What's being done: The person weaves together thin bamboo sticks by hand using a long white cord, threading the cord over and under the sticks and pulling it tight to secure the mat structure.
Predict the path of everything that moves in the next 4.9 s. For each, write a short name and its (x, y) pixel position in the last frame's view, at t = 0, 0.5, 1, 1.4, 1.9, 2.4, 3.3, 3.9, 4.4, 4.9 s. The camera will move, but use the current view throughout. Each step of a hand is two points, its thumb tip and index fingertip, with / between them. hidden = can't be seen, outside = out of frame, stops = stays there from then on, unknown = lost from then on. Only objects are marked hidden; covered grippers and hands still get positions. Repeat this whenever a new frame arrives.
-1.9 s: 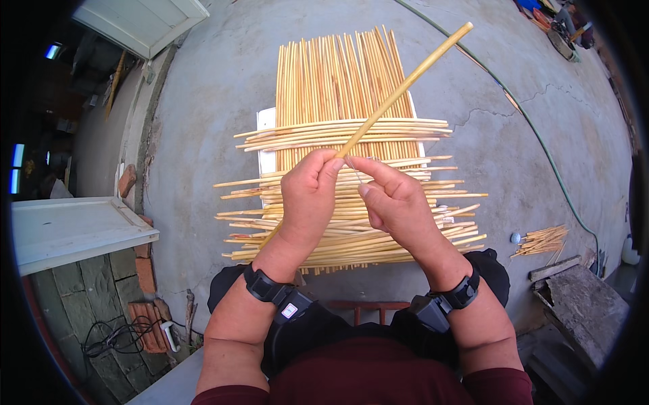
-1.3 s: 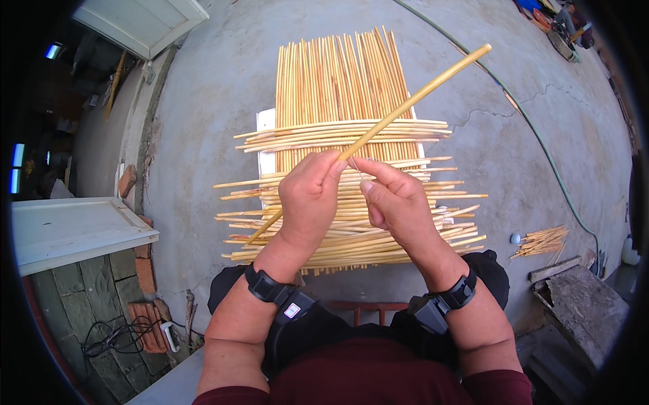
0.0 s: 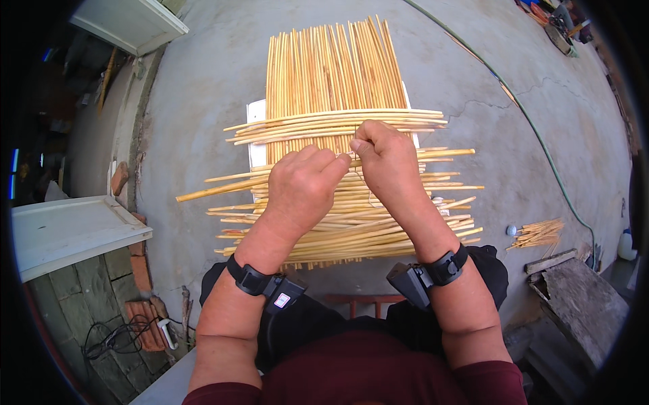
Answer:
yellow bamboo stick: (330, 162) (313, 155) (333, 153) (327, 155) (325, 149) (330, 151) (333, 154) stops
long white cord: (358, 173) (407, 190) (360, 162) (346, 156) (328, 188) (326, 192) (358, 160) (362, 157) (400, 191) (344, 200)
metal sewing needle: (356, 136) (626, 144) (400, 148) (347, 156) (327, 220) (345, 204) (384, 166) (379, 150) (336, 207) (327, 244)
left hand: (337, 168)/(346, 162) (323, 152)/(324, 148) (332, 157)/(331, 152) (331, 158)/(332, 149) (324, 149)/(326, 144) (324, 154)/(325, 151) (328, 159)/(330, 156) (326, 162)/(331, 156) (328, 164)/(327, 145) (343, 176)/(334, 147)
right hand: (357, 138)/(363, 142) (612, 154)/(597, 180) (382, 161)/(383, 159) (348, 160)/(349, 163) (324, 227)/(327, 233) (316, 248)/(320, 254) (375, 172)/(374, 186) (379, 156)/(385, 174) (352, 221)/(344, 211) (343, 244)/(328, 236)

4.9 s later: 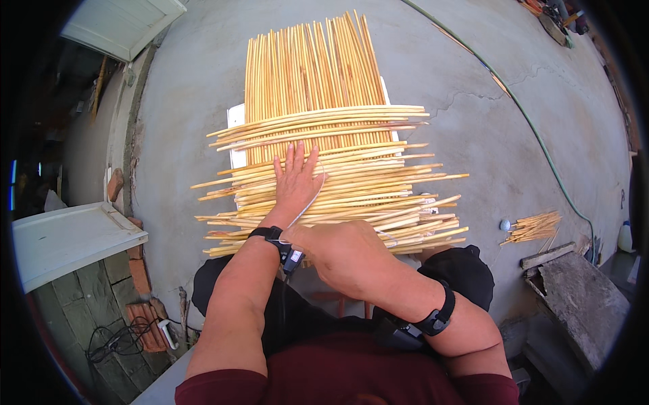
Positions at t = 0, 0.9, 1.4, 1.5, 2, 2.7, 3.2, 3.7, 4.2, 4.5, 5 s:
long white cord: (308, 205) (404, 201) (401, 188) (398, 186) (393, 190) (332, 158) (318, 165) (315, 159) (274, 186) (281, 211) (299, 204)
metal sewing needle: (289, 249) (265, 332) (274, 304) (272, 298) (268, 295) hidden hidden hidden (260, 211) (269, 273) (265, 247)
left hand: (324, 175)/(314, 147) (282, 155)/(287, 146) (298, 141)/(300, 136) (295, 143)/(297, 138) (301, 150)/(302, 143) (310, 160)/(311, 155) (309, 161)/(314, 155) (308, 162)/(315, 158) (307, 162)/(315, 159) (306, 160)/(314, 155) (286, 154)/(293, 145)
right hand: (308, 248)/(294, 240) (281, 326)/(274, 324) (293, 301)/(289, 295) (293, 297)/(290, 289) (285, 295)/(285, 286) (335, 164)/(342, 160) (322, 167)/(327, 173) (323, 141)/(325, 151) (260, 215)/(271, 230) (279, 271)/(292, 269) (278, 249)/(293, 251)

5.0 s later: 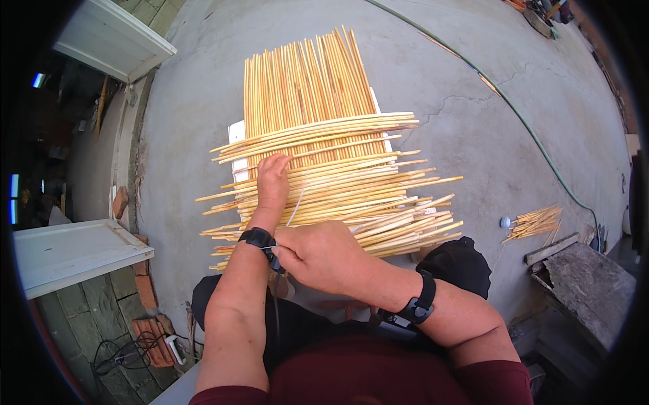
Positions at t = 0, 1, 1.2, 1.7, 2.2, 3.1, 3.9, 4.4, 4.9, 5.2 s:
long white cord: (296, 208) (304, 204) (303, 207) (298, 214) (303, 203) (301, 215) (288, 218) (289, 216) (290, 212) (300, 207)
metal sewing needle: (267, 248) (293, 258) (293, 263) (289, 267) (273, 267) (286, 274) hidden hidden (279, 269) (275, 272)
left hand: (285, 167)/(291, 158) (304, 158)/(304, 156) (307, 158)/(307, 154) (309, 160)/(309, 159) (301, 160)/(300, 160) (306, 158)/(304, 157) (329, 171)/(315, 149) (324, 169)/(313, 148) (307, 169)/(305, 155) (300, 165)/(300, 156)
right hand: (279, 250)/(292, 251) (300, 262)/(316, 264) (301, 265)/(316, 267) (294, 268)/(307, 269) (285, 268)/(300, 267) (296, 274)/(310, 275) (287, 266)/(297, 268) (286, 263)/(290, 265) (284, 268)/(287, 267) (290, 276)/(290, 273)

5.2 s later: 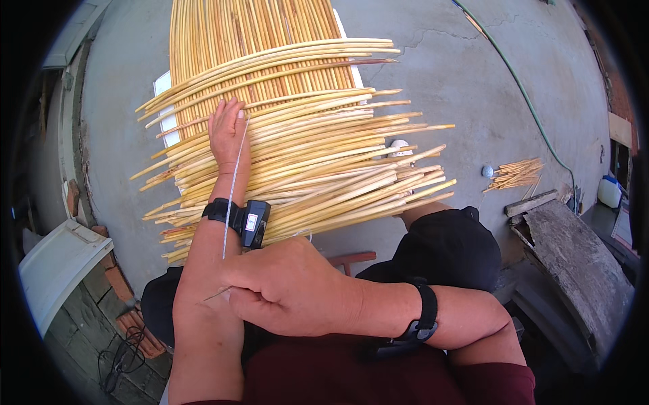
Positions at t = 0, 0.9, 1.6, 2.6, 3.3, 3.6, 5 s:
long white cord: (233, 187) (237, 176) (238, 175) (223, 197) (225, 196) (225, 199) (235, 194)
metal sewing needle: (216, 295) (208, 257) (211, 255) (243, 244) (254, 244) (251, 247) (240, 252)
left hand: (243, 113)/(242, 101) (244, 109)/(239, 101) (245, 108)/(245, 106) (251, 104)/(248, 106) (254, 103)/(249, 104) (256, 105)/(251, 103) (221, 120)/(225, 116)
right hand: (236, 298)/(237, 290) (217, 269)/(241, 275) (219, 267)/(247, 271) (228, 259)/(245, 284) (239, 259)/(257, 283) (235, 262)/(257, 287) (227, 267)/(241, 286)

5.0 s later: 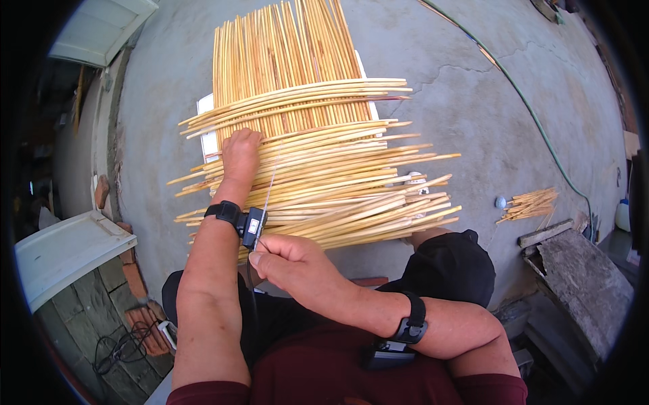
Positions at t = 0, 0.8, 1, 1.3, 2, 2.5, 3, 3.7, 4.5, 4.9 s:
pale bamboo stick with reddish end: (277, 138) (281, 136) (281, 136) (285, 135) (278, 128) (226, 149) (224, 165) (237, 163) (245, 159) (258, 166)
long white cord: (267, 199) (262, 199) (265, 198) (273, 194) (259, 188) (236, 185) (243, 172) (245, 174) (261, 150) (266, 169)
metal sewing needle: (265, 246) (270, 244) (266, 243) (269, 245) (246, 210) (229, 181) (252, 181) (257, 190) (260, 180) (267, 172)
left hand: (256, 142)/(259, 140) (261, 142)/(265, 140) (260, 143)/(264, 140) (271, 135)/(274, 132) (272, 127)/(270, 125) (219, 159)/(225, 154) (215, 169)/(223, 170) (228, 167)/(237, 168) (235, 165)/(239, 175) (251, 168)/(249, 177)
right hand: (252, 256)/(262, 274) (257, 259)/(273, 275) (256, 256)/(272, 275) (256, 257)/(275, 276) (268, 260)/(271, 243) (254, 198)/(258, 194) (265, 193)/(248, 167) (269, 202)/(252, 175) (269, 191)/(254, 169) (269, 172)/(267, 166)

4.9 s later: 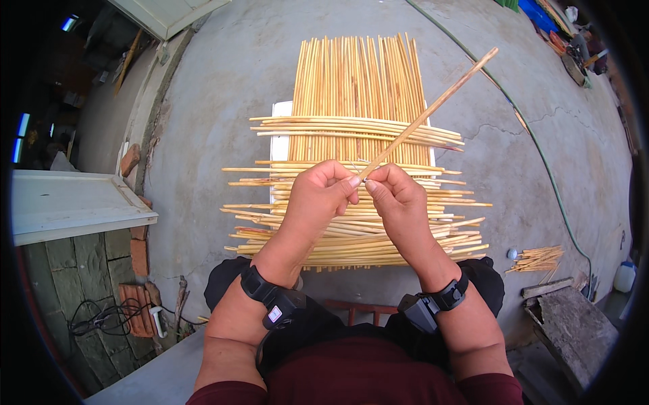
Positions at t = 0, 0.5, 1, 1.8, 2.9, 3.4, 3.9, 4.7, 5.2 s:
pale bamboo stick with reddish end: (361, 176) (356, 177) (352, 203) (351, 153) (353, 157) stops
long white cord: (365, 181) (389, 162) (379, 179) (361, 173) (348, 213) (355, 211) (365, 205) (369, 212) (381, 196)
metal sewing needle: (365, 183) (359, 171) (423, 135) hidden hidden hidden (357, 238) hidden hidden
left hand: (355, 177)/(351, 183) (346, 182)/(344, 179) (360, 191)/(361, 188) (344, 162)/(341, 159) (347, 158)/(346, 156) (346, 161)/(347, 158) (358, 174)/(349, 150) (352, 170)/(348, 151) (344, 169)/(342, 150)
right hand: (368, 184)/(365, 178) (378, 178)/(379, 169) (404, 144)/(410, 141) (402, 161)/(399, 150) (337, 296)/(344, 299) (349, 291)/(360, 295) (352, 264)/(359, 278) (369, 277)/(380, 288) (364, 276)/(371, 277)

